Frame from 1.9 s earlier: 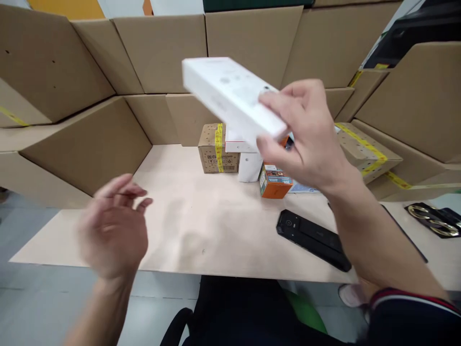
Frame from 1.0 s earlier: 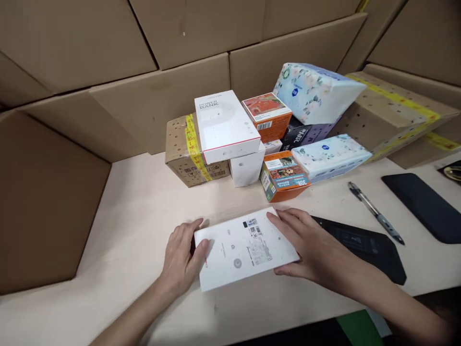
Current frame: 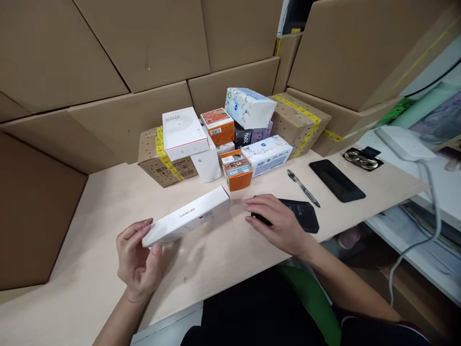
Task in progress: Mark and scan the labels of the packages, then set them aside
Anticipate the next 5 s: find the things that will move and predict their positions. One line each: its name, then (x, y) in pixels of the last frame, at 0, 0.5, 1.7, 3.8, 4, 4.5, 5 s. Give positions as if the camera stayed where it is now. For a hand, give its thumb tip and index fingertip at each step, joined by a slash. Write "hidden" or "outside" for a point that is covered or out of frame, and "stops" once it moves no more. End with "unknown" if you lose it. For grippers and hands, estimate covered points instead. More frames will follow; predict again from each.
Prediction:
white power bank box: (187, 218) (205, 221) (214, 222) (214, 215) stops
rugged black handheld scanner: (292, 215) (285, 215) (276, 213) (282, 219) stops
left hand: (161, 241)/(153, 230) (170, 241)/(164, 225) (189, 249)/(179, 206) unknown
right hand: (249, 219)/(241, 212) (252, 221)/(250, 195) (273, 226)/(267, 201) unknown

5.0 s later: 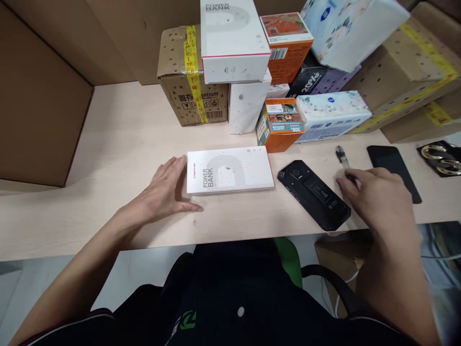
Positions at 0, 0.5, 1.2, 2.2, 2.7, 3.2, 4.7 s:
white power bank box: (230, 171) (234, 169) (234, 171) (229, 170) (230, 173) (227, 174) (218, 166)
rugged black handheld scanner: (314, 194) (314, 194) (314, 194) (314, 194) (314, 194) (314, 194) (306, 186)
gray and black pen: (346, 166) (387, 176) (281, 185) (356, 178) (279, 180) (268, 177) (272, 177)
left hand: (199, 209)/(188, 154) (215, 194)/(207, 145) (210, 198)/(198, 143) (198, 194)/(210, 194) (205, 211)/(212, 194) (209, 205)/(212, 191) (189, 190)/(199, 180)
right hand: (339, 177)/(347, 171) (364, 171)/(370, 172) (252, 173)/(258, 169) (315, 154)/(317, 145) (241, 172)/(242, 178) (238, 171)/(239, 179) (300, 196)/(319, 166)

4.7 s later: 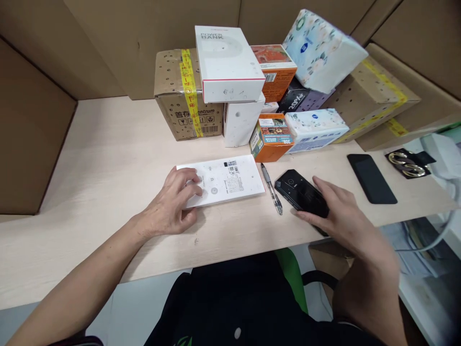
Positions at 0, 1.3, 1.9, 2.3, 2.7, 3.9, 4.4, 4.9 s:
rugged black handheld scanner: (304, 196) (263, 229) (267, 229) (257, 236) (258, 240) (293, 231) (345, 215) (345, 201)
right hand: (299, 206)/(312, 175) (289, 207)/(233, 217) (286, 206)/(233, 206) (277, 207)/(230, 212) (279, 211)/(231, 211) (311, 200)/(264, 193) (354, 192)/(325, 188) (347, 178)/(338, 176)

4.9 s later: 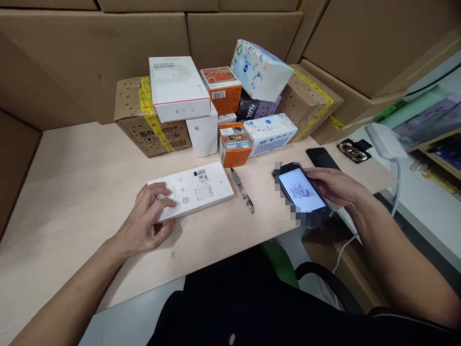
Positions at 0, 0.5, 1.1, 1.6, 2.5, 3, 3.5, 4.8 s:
white power bank box: (191, 190) (191, 190) (188, 194) (49, 193) (11, 200) stops
gray and black pen: (242, 190) (242, 190) (238, 183) (235, 180) (230, 179) (188, 104) (193, 145) hidden
small dotted cardboard box with yellow tape: (150, 117) (150, 117) (150, 117) (150, 117) (153, 118) (139, 117) (109, 128) (161, 187)
white power bank box: (179, 87) (179, 87) (179, 87) (179, 87) (179, 87) (177, 86) (171, 96) (141, 123)
left hand: (169, 219)/(176, 206) (172, 219)/(177, 205) (170, 222)/(168, 191) (77, 214)/(37, 195) (167, 138)/(155, 108) (157, 126)/(127, 108) (96, 172)/(71, 155) (126, 238)/(81, 220)
right hand: (303, 172)/(297, 172) (284, 190)/(299, 166) (242, 194)/(236, 185) (243, 191)/(232, 179) (240, 185)/(224, 171) (184, 117)/(186, 107) (186, 152)/(180, 144) unknown

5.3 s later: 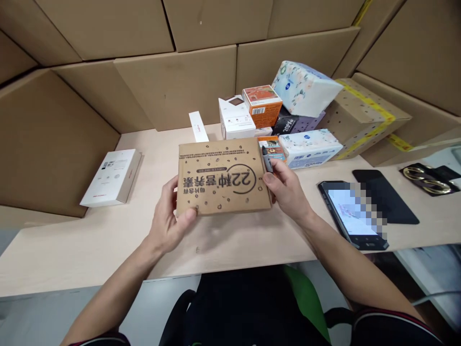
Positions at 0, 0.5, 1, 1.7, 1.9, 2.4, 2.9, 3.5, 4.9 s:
gray and black pen: (267, 161) (280, 162) (268, 163) (285, 161) (291, 160) (274, 160) (360, 147) (285, 152) (294, 148)
small dotted cardboard box with yellow tape: (223, 178) (230, 185) (228, 188) (234, 201) (234, 202) (229, 195) (238, 191) (247, 201) (247, 201)
left hand: (196, 210)/(186, 175) (191, 235)/(181, 198) (188, 239)/(180, 188) (197, 252)/(180, 223) (204, 246)/(175, 225) (201, 232)/(189, 230) (245, 231)/(240, 210) (242, 242)/(243, 224) (241, 239)/(243, 223)
right hand: (261, 174)/(259, 170) (272, 171)/(269, 177) (266, 180)/(261, 166) unknown

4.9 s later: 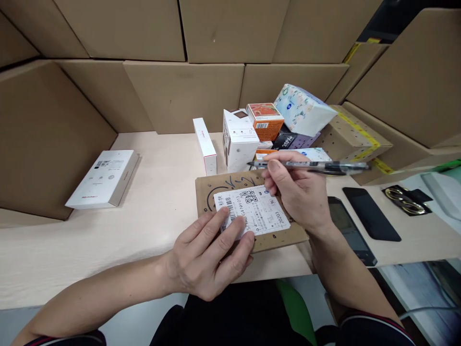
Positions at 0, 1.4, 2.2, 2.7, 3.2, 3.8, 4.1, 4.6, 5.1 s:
rugged black handheld scanner: (350, 232) (336, 221) (335, 226) (340, 222) (321, 207) (288, 211) (282, 209) (281, 203) (297, 205)
gray and black pen: (310, 166) (279, 245) stops
small dotted cardboard box with yellow tape: (250, 211) (239, 209) (238, 208) (239, 210) (237, 203) (226, 207) (222, 205) (223, 203) (232, 207)
left hand: (246, 252)/(249, 235) (239, 241)/(241, 233) (239, 242)/(241, 234) (240, 241)/(241, 235) (241, 233)/(239, 216) (263, 249)/(257, 206) (263, 246)/(255, 205) (260, 246)/(252, 203) (252, 247)/(248, 203)
right hand: (270, 160)/(265, 162) (320, 225)/(350, 216) (317, 217)/(349, 205) (324, 225)/(360, 201) (292, 225)/(374, 170) (264, 226)/(336, 166) (261, 223)/(327, 164) (260, 222)/(323, 159) (276, 222)/(338, 161)

